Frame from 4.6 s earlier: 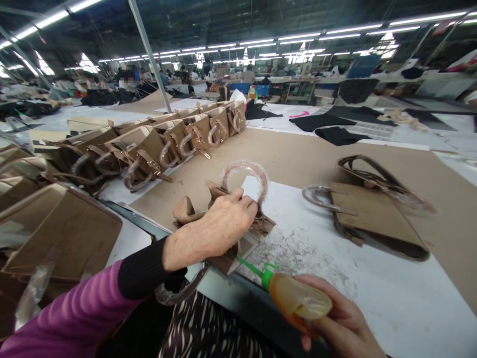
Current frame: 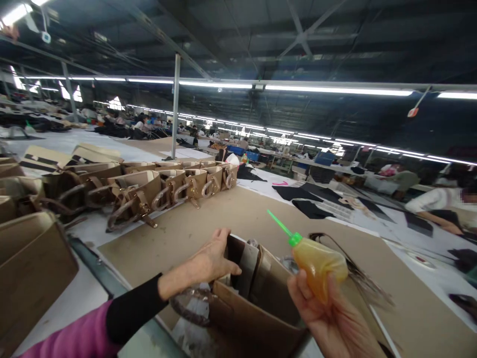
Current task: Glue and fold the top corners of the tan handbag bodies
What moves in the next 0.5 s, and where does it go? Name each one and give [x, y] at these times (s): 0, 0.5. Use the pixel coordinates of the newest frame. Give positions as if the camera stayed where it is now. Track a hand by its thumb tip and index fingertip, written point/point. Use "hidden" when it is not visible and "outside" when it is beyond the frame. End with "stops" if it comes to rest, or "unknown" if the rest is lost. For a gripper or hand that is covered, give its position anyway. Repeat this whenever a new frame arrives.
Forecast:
tan handbag: [253, 298] [256, 308]
left hand: [240, 273]/[232, 234] [253, 286]/[236, 270]

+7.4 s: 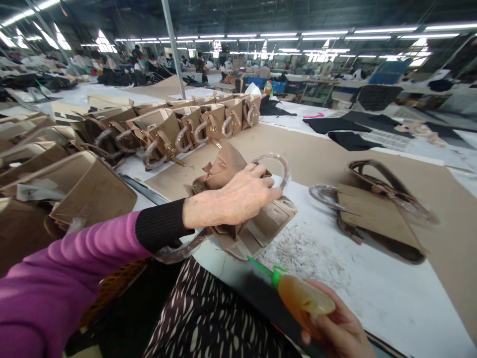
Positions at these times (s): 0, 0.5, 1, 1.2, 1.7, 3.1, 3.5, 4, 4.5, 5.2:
tan handbag: [238, 207] [237, 208] [236, 211] [233, 213] stops
glue bottle with green nozzle: [302, 298] [326, 262] [314, 243] [310, 242] [310, 250] [298, 286] [300, 286] [292, 299] [297, 293] hidden
left hand: [256, 196]/[267, 199] [263, 200]/[272, 194] [250, 206]/[268, 197] [249, 206]/[267, 198] [250, 208]/[265, 202] [251, 211]/[264, 204] [252, 209]/[264, 203] stops
right hand: [309, 303]/[305, 285] [332, 268]/[328, 250] [318, 244]/[316, 231] [314, 245]/[311, 230] [317, 253]/[310, 240] [303, 296]/[296, 273] [303, 298]/[298, 275] [293, 306]/[292, 286] [301, 298]/[298, 278] unknown

